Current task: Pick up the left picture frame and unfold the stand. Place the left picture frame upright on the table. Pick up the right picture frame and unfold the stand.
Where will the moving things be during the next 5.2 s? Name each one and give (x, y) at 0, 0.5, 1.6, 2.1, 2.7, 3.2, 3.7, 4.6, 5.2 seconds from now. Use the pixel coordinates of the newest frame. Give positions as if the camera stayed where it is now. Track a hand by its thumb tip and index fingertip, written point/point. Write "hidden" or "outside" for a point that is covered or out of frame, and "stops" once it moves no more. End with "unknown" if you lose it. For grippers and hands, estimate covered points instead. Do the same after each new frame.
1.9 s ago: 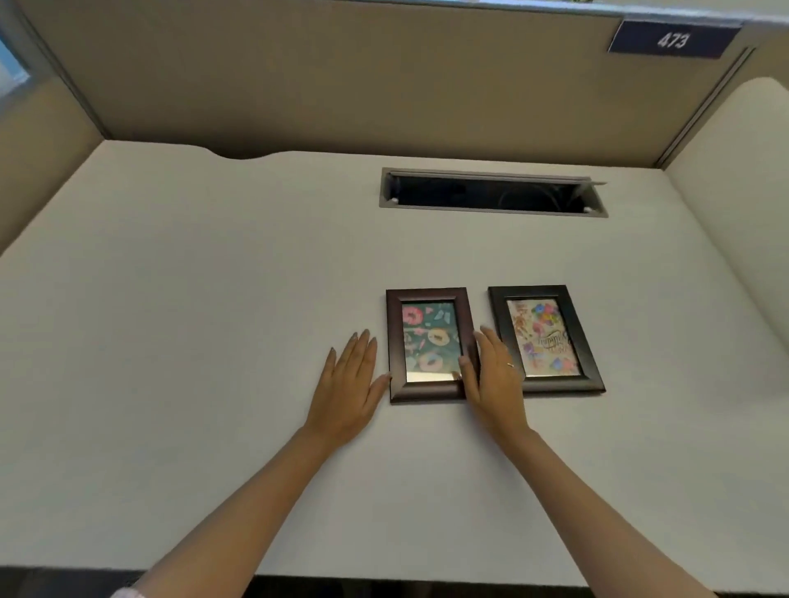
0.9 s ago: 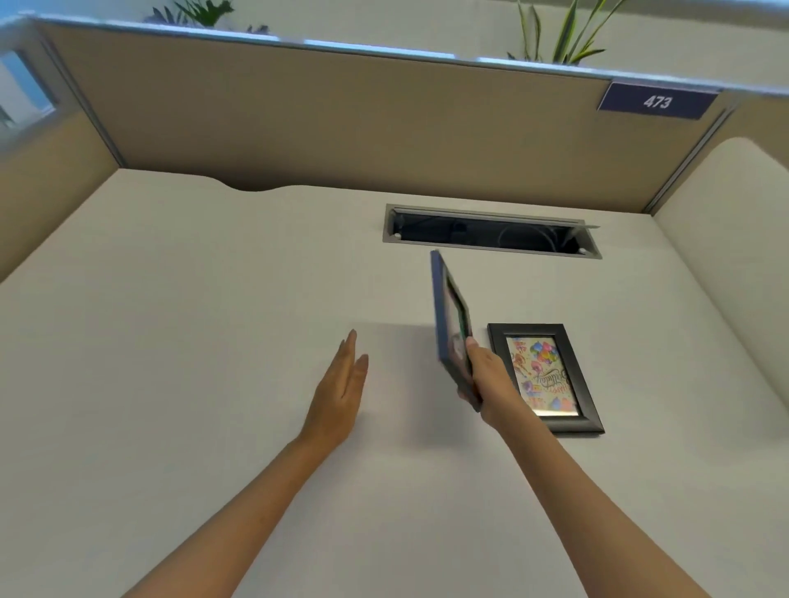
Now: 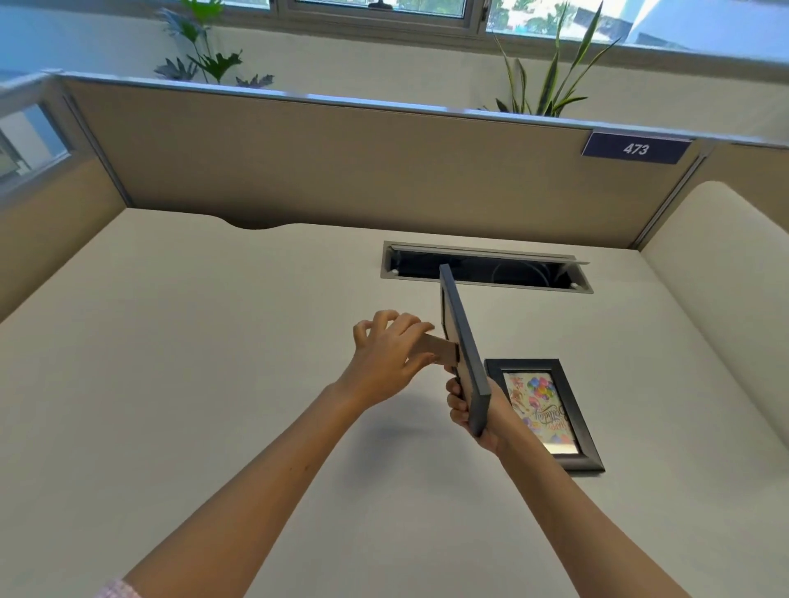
brown picture frame with donut print: (462, 349) (463, 316) (427, 342) (417, 353) stops
black picture frame with birthday print: (541, 413) (541, 413) (541, 413) (541, 413) (537, 415) (534, 411) (586, 353) (582, 349) (589, 333)
left hand: (431, 350)/(430, 322) (448, 341)/(437, 325) (398, 347)/(392, 328) (385, 357)/(379, 340) (505, 437)/(509, 422) (526, 458)/(495, 408) (515, 388)/(518, 376) (543, 339)/(545, 323) (591, 308)/(576, 309)
right hand: (461, 365)/(444, 377) (469, 338)/(450, 343) (436, 353)/(439, 334) (426, 370)/(430, 349) (570, 412)/(583, 408) (565, 409)/(576, 421) (579, 380)/(576, 387) (583, 366)/(572, 381) (602, 341)/(654, 330)

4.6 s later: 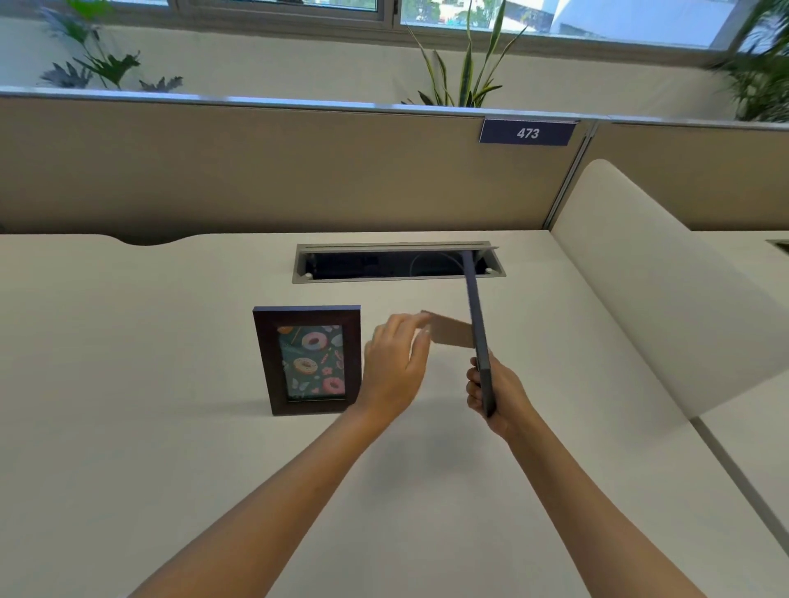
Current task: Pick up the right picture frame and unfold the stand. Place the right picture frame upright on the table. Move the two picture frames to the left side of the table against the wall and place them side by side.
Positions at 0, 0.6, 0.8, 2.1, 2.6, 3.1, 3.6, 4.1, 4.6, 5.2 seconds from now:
brown picture frame with donut print: (311, 360) (311, 360) (311, 360) (311, 360) (314, 360) (309, 368) (186, 320) (14, 282) (35, 257) (43, 264)
black picture frame with birthday print: (478, 334) (466, 320) (447, 340) (456, 356) stops
left hand: (425, 330)/(430, 314) (464, 295)/(454, 296) (483, 300)/(473, 288) (379, 303)/(373, 266) (273, 338)/(267, 314) (270, 366)/(269, 352) (124, 307)/(135, 304) outside outside outside
right hand: (481, 350)/(471, 367) (489, 325)/(538, 307) (471, 331)/(476, 300) (485, 296)/(526, 279) (332, 338)/(350, 303) (323, 354)/(322, 344) (193, 299)/(196, 288) (4, 261)/(5, 250) (9, 232)/(19, 226) (17, 239)/(18, 235)

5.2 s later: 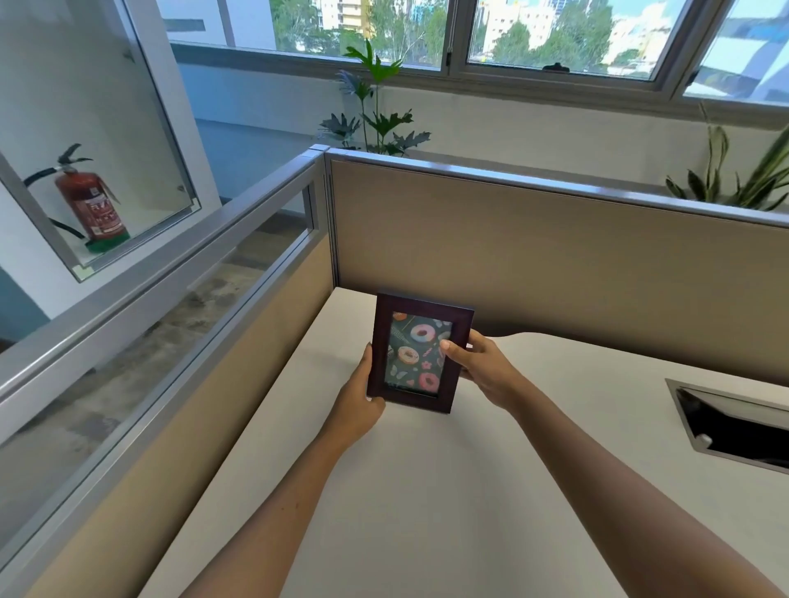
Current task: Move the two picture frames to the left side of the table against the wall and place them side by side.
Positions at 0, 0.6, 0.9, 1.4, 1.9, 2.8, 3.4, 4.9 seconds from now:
black picture frame with birthday print: outside outside outside outside outside outside (577, 411) (513, 372)
left hand: (383, 397)/(370, 346) (427, 407)/(432, 365) (617, 492)/(649, 448) outside outside outside (423, 428)/(415, 416) (402, 409)/(362, 369)
right hand: (440, 340)/(436, 332) (547, 378)/(560, 358) outside outside outside outside (611, 402)/(593, 391) (538, 364)/(530, 359)

